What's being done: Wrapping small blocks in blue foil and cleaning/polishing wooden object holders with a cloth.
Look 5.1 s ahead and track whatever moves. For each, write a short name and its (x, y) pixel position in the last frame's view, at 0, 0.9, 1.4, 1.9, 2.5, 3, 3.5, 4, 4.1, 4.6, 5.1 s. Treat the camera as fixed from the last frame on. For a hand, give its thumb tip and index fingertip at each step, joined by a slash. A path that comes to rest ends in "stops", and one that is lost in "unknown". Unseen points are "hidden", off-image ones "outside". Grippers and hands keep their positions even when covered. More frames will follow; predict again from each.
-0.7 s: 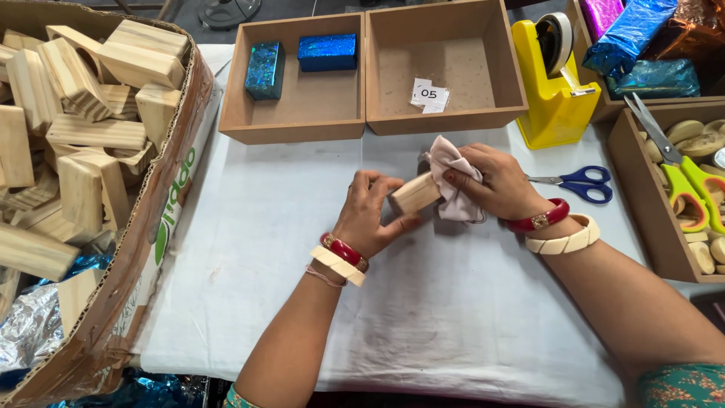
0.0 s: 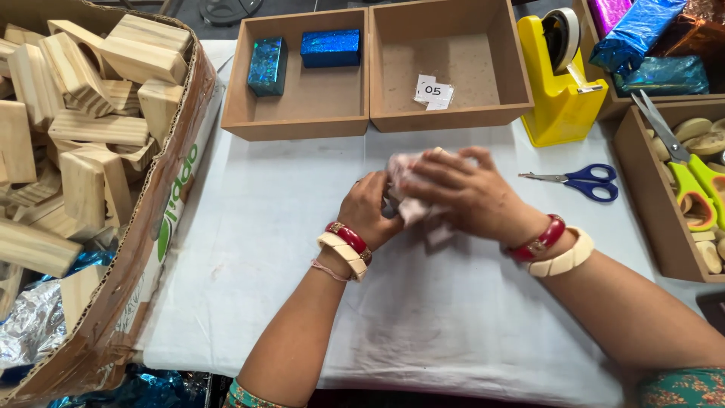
light wooden block holder: (419, 185) (418, 183) (414, 184) (421, 187) (420, 179) (417, 183) (410, 192) (403, 186) (398, 194) (426, 196) (424, 196)
pale pink cloth: (417, 193) (452, 168) (434, 177) (407, 198) (407, 193) (454, 172) (449, 172) (447, 163) (429, 177) (473, 149) (417, 184)
left hand: (417, 210)/(398, 184) (417, 213)/(394, 165) (414, 219)/(391, 166) (410, 205)/(399, 181) (419, 221)/(401, 184) (415, 216)/(396, 190) (420, 201)/(399, 175) (417, 201)/(401, 169) (416, 203)/(404, 172) (417, 196)/(406, 174) (419, 223)/(400, 184)
right hand: (441, 211)/(406, 184) (454, 172)/(449, 142) (444, 194)/(426, 160) (418, 222)/(399, 185) (424, 220)/(398, 189) (454, 163)/(440, 157) (446, 188)/(452, 161) (455, 186)/(447, 156) (440, 202)/(431, 181) (488, 156)/(476, 131) (428, 213)/(413, 174)

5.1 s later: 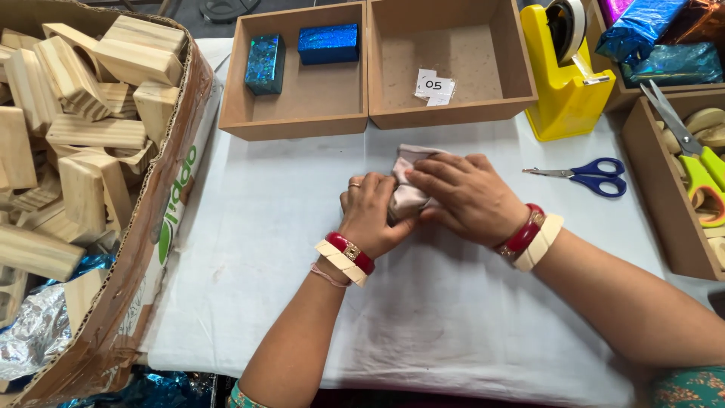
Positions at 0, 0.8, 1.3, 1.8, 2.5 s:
pale pink cloth: (413, 181) (420, 171) (400, 196) (460, 158) (457, 146)
left hand: (417, 221)/(398, 182) (415, 231)/(375, 150) (409, 223)/(372, 150) (408, 227)/(393, 172) (410, 228)/(389, 170)
right hand: (425, 211)/(409, 171) (434, 200)/(417, 176) (415, 231)/(387, 201) (479, 166)/(456, 136) (477, 171)/(455, 133)

